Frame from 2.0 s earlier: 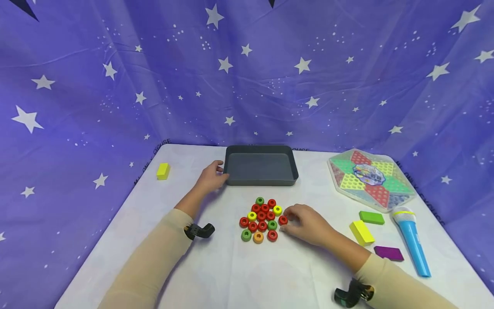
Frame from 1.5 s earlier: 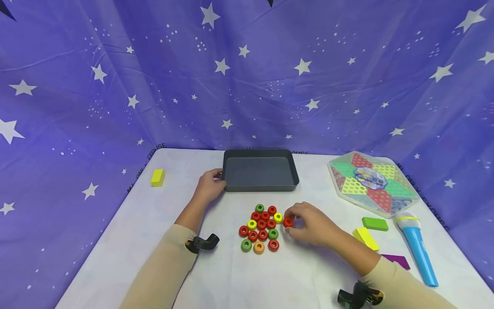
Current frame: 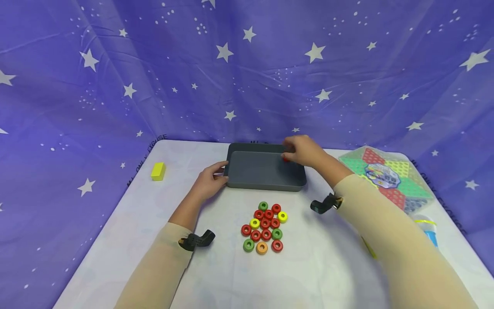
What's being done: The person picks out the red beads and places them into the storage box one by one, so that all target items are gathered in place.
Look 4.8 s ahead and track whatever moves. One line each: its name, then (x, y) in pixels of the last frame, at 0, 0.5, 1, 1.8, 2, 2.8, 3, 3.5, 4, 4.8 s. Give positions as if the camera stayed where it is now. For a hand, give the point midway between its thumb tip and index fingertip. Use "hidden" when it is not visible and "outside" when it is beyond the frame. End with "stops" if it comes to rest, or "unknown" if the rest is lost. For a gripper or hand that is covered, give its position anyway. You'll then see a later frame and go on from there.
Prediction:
red bead: (276, 209) (276, 209) (278, 203) (282, 155) (276, 153) stops
red bead: (275, 223) (275, 223) (275, 223) (275, 223) (275, 223) (275, 223) (275, 223) (275, 223) (273, 224) (277, 174)
left hand: (228, 171) (230, 184) (231, 186) (230, 185) (230, 185) (230, 175) stops
right hand: (285, 155) (278, 213) (279, 209) (285, 157) (279, 157) (277, 159) (275, 155) (279, 209) (274, 227) (279, 177)

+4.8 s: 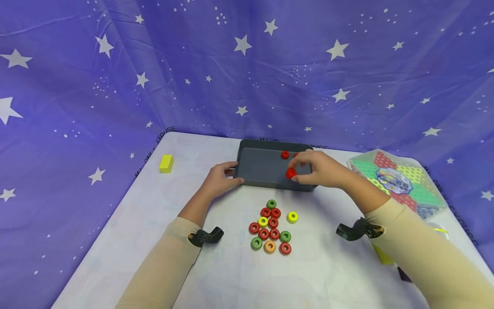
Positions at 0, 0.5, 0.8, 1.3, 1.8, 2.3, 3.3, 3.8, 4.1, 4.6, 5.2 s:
red bead: (291, 173) (279, 151) (275, 147) (274, 153) stops
red bead: (286, 248) (286, 248) (286, 248) (286, 248) (286, 248) (286, 248) (295, 229) (287, 173) (272, 155) (265, 148) (265, 153)
right hand: (293, 177) (282, 152) (278, 148) (276, 155) (281, 162) (289, 233) (296, 236) (288, 178) (272, 158) (265, 151) (264, 155)

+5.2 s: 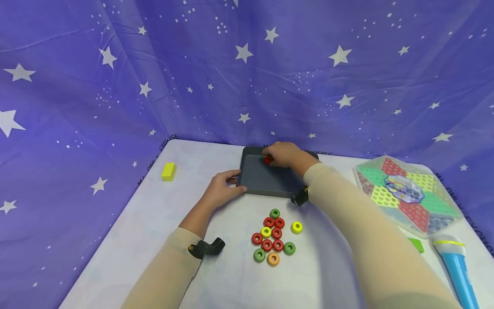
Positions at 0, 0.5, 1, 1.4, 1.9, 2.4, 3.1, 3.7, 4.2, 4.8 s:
red bead: (279, 223) (279, 223) (279, 223) (280, 224) (292, 198) (281, 164) (258, 154) (257, 159) stops
right hand: (267, 162) (279, 186) (283, 228) (281, 230) (294, 203) (282, 166) (260, 156) (259, 161) (259, 152) (279, 214)

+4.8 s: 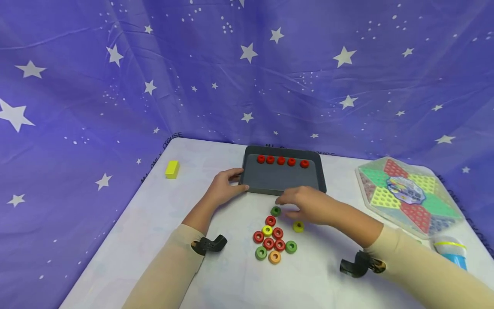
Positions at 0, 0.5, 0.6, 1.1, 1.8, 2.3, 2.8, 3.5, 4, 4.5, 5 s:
red bead: (278, 233) (278, 233) (278, 234) (279, 233) (288, 180) (271, 152) (255, 162) (253, 167) stops
right hand: (281, 213) (281, 237) (280, 238) (281, 238) (291, 184) (272, 155) (256, 163) (254, 163) (268, 194) (273, 224) (276, 226)

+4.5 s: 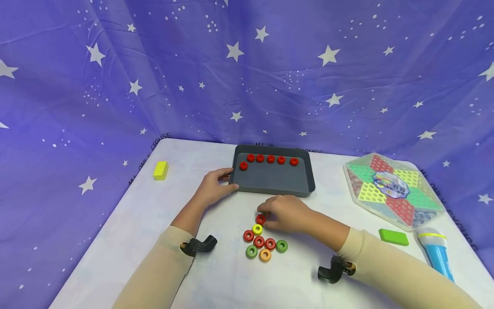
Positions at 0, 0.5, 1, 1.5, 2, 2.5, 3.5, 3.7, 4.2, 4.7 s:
red bead: (261, 219) (264, 219) (278, 188) (274, 163) (261, 160) (254, 166) stops
red bead: (270, 244) (270, 244) (270, 244) (270, 244) (270, 244) (270, 244) (270, 244) (270, 244) (270, 245) (276, 233)
right hand: (262, 222) (266, 225) (281, 192) (278, 165) (264, 163) (258, 169) (282, 210) (280, 235) (271, 250) (277, 238)

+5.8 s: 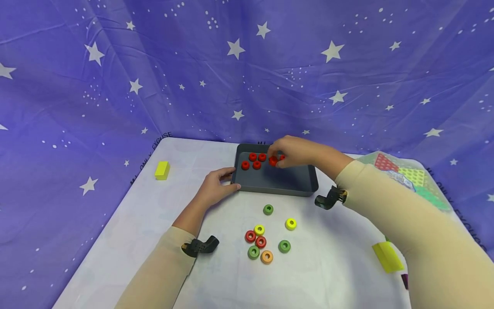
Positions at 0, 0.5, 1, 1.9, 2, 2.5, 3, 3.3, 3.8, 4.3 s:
red bead: (261, 242) (261, 242) (261, 242) (261, 242) (261, 242) (261, 242) (262, 243) (275, 226) (295, 178) (291, 162)
right hand: (276, 164) (270, 164) (269, 169) (277, 223) (277, 234) (264, 246) (263, 248) (276, 230) (298, 181) (293, 164)

